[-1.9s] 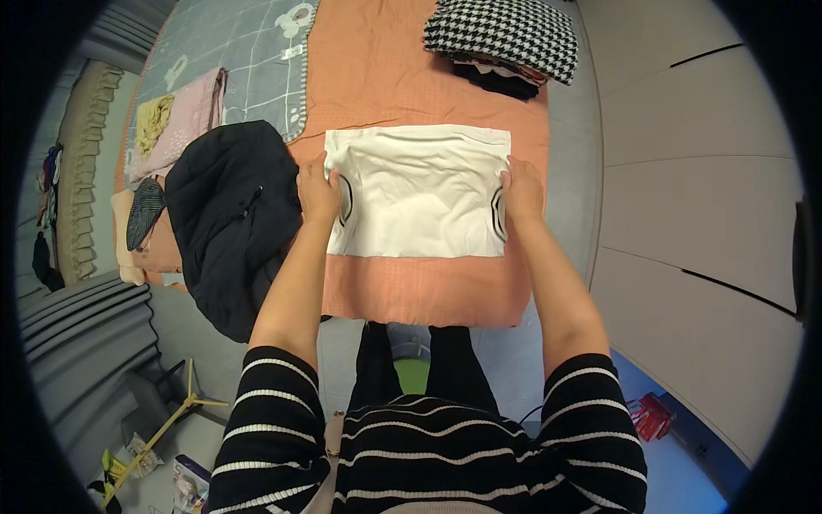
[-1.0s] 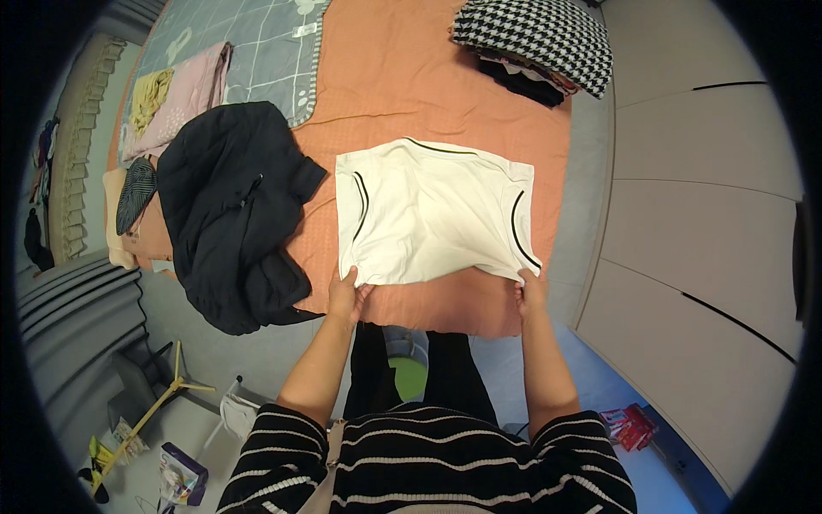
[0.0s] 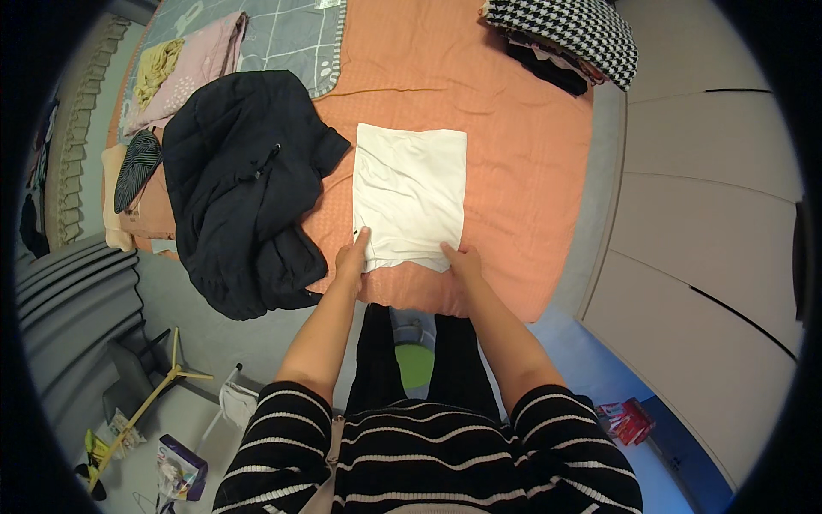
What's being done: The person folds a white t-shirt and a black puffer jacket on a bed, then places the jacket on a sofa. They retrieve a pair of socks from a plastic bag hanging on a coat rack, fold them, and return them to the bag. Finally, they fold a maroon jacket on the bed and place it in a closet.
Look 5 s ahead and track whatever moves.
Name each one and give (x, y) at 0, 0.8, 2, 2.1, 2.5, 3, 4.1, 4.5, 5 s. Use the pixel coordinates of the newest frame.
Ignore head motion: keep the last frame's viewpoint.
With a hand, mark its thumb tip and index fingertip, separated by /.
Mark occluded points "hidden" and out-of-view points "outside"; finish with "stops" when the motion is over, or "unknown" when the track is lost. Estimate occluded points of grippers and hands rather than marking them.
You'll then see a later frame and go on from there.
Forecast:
white t-shirt with black trim: (410, 197) (417, 242) (530, 103) stops
black hooded puffer jacket: (249, 190) (249, 190) (249, 190) (249, 190) (240, 187) (241, 270) (247, 185) (275, 173) (275, 178)
left hand: (367, 233)/(365, 243) (347, 254)/(356, 259) (474, 151)/(461, 137) (448, 173)/(437, 158) (271, 229)/(235, 199) (321, 332)/(321, 308) (163, 160)/(156, 159) (280, 217)/(261, 206) (275, 224)/(276, 193)
right hand: (444, 252)/(450, 250) (482, 257)/(481, 255) (543, 153)/(551, 151) (512, 172)/(518, 168) (441, 260)/(441, 256) (391, 220)/(355, 234) (344, 87)/(370, 91) (380, 266)/(396, 263) (289, 310)/(291, 301)

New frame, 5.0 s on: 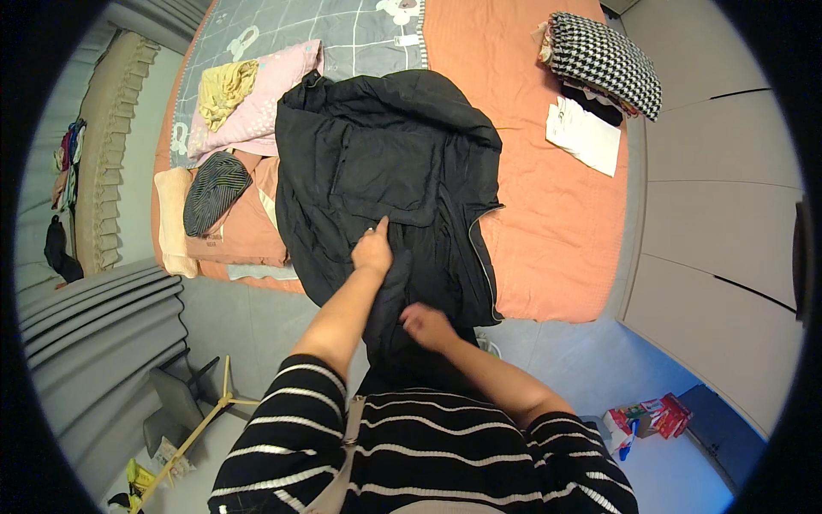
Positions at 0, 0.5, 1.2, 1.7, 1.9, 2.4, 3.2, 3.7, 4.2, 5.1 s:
black hooded puffer jacket: (392, 206) (392, 219) (418, 208) (424, 211) (424, 213) (420, 223) (414, 224) (424, 217) (447, 217) (466, 208)
left hand: (382, 248)/(381, 219) (320, 269)/(309, 266) (368, 274)/(373, 263) (394, 325)/(400, 311) (390, 315)/(379, 291) (370, 307)/(378, 307) (366, 312)/(374, 313) (371, 326)/(361, 334) (433, 284)/(420, 265) (467, 161)/(461, 146)
right hand: (406, 326)/(406, 318) (498, 264)/(502, 268) (502, 204)/(512, 183) (481, 228)/(487, 208) (498, 248)/(494, 210) (554, 227)/(555, 223) (449, 317)/(447, 300) (536, 269)/(553, 264) (650, 233)/(651, 230) (595, 208)/(581, 205)

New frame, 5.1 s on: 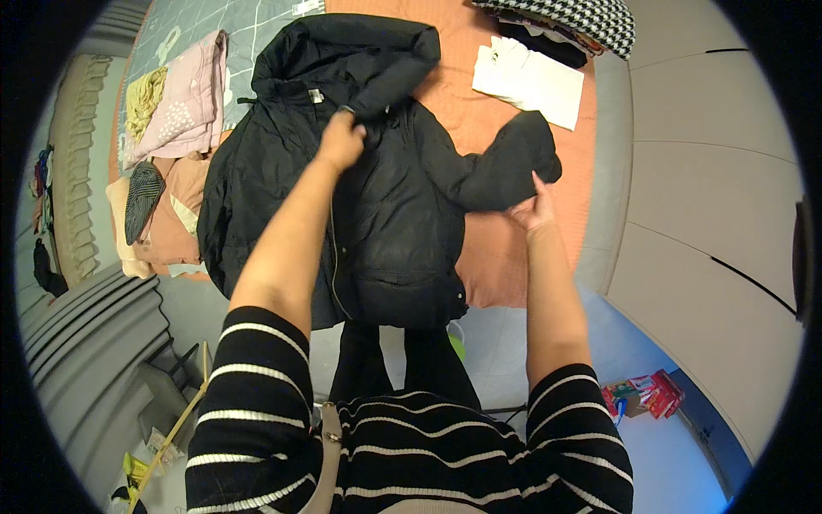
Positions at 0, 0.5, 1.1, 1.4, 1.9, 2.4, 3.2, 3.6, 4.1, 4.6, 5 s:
black hooded puffer jacket: (349, 186) (341, 185) (350, 173) (352, 169) (332, 180) (310, 195) (260, 201) (198, 223) (312, 189) (313, 185) (316, 176)
left hand: (361, 129)/(356, 113) (334, 131)/(317, 120) (409, 234)/(404, 196) unknown
right hand: (541, 168)/(525, 165) (616, 202)/(612, 195) (525, 196)/(503, 208) (579, 173)/(567, 166) (596, 172)/(581, 155) (316, 204)/(308, 179) (239, 217)/(238, 201) (297, 319)/(300, 315) (360, 263)/(372, 271) (359, 230)/(378, 204) (348, 163)/(353, 124)

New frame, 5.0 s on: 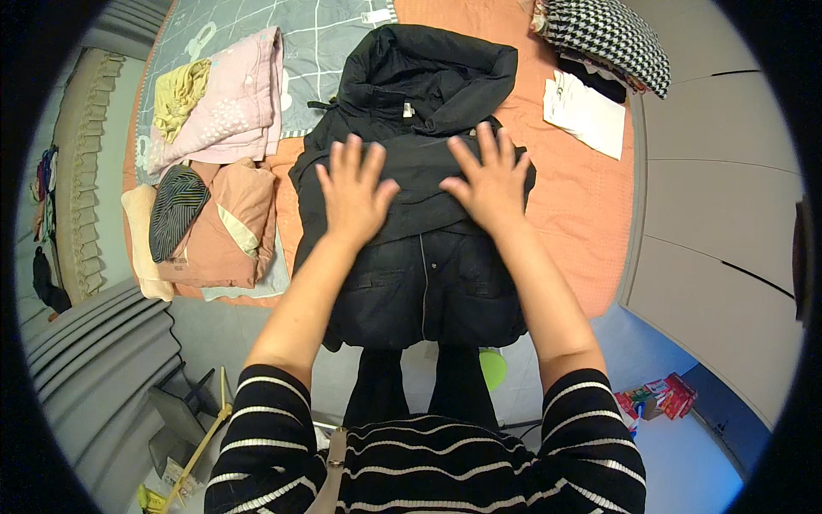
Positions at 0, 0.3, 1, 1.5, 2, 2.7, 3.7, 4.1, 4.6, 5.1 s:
black hooded puffer jacket: (417, 193) (418, 189) (419, 203) (411, 226) (406, 230) (416, 166) (432, 216) (430, 214) (437, 194) (423, 209)
left hand: (389, 185)/(379, 150) (410, 195)/(406, 163) (332, 318)/(317, 303) (329, 356)/(332, 344) (269, 257)/(290, 247) (307, 184)/(286, 179) (352, 245)/(306, 189) (394, 222)/(348, 162) (369, 214)/(351, 196) (361, 264)/(354, 248)
right hand: (452, 182)/(461, 142) (439, 187)/(448, 153) (504, 305)/(517, 289) (484, 352)/(485, 340) (535, 284)/(509, 269) (527, 181)/(540, 180) (523, 230)/(562, 184) (479, 223)/(506, 176) (520, 206)/(524, 195) (483, 268)/(498, 244)

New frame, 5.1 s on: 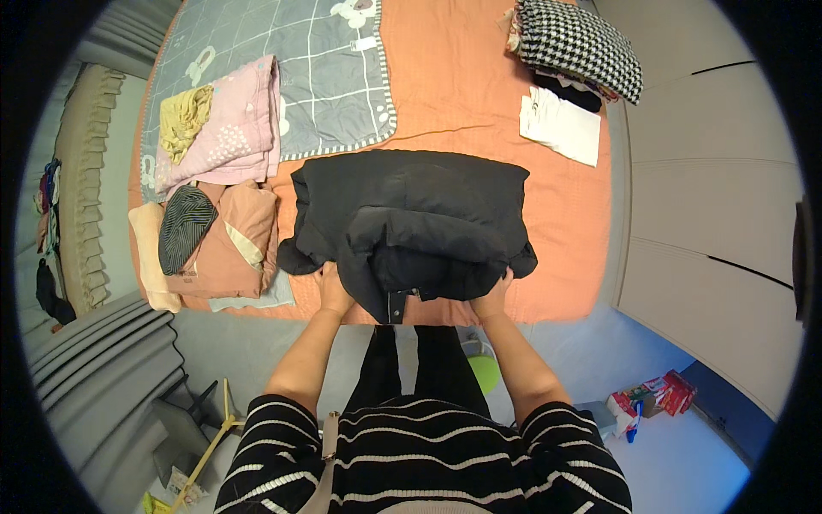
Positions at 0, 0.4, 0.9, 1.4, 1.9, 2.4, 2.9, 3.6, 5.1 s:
black hooded puffer jacket: (411, 225) (404, 231) (403, 220) (408, 217) (409, 216) (409, 220) (412, 218) (248, 398) (97, 401)
left hand: (358, 275)/(350, 261) (331, 233)/(333, 229) (372, 194)/(359, 158) (412, 245)/(409, 215) (352, 213)/(344, 201) (327, 214)/(322, 220) (372, 221)/(347, 213) (234, 405)/(223, 377) (117, 417)/(123, 414)
right hand: (466, 275)/(479, 254) (507, 253)/(511, 248) (465, 202)/(494, 164) (434, 248)/(446, 215) (507, 211)/(520, 197) (524, 215)/(507, 222) (478, 235)/(492, 224) (389, 361)/(398, 316) (94, 356)/(94, 345)

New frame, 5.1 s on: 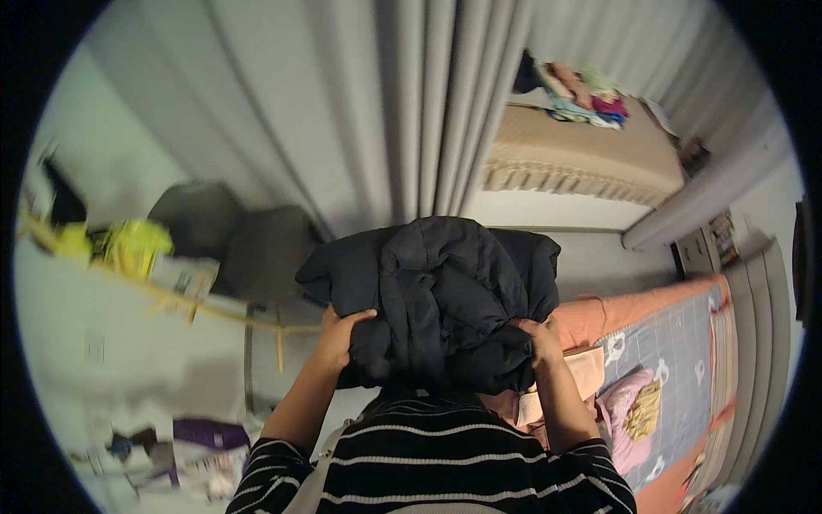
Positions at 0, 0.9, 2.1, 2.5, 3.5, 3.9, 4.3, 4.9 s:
black hooded puffer jacket: (434, 302) (625, 185) (656, 118) (642, 122) (639, 118) (642, 119) (642, 119) hidden
left hand: (375, 313)/(361, 298) (596, 166)/(586, 160) (637, 115)/(626, 114) (623, 116)/(609, 108) (638, 138)/(634, 129) (631, 143)/(628, 134) (577, 155)/(570, 149) (501, 200)/(489, 199)
right hand: (516, 323)/(519, 309) (649, 248)/(653, 246) (676, 130)/(675, 131) (660, 137)/(659, 133) (636, 137)/(634, 125) (628, 135)/(625, 126) (587, 149)/(578, 141) (494, 182)/(480, 182)

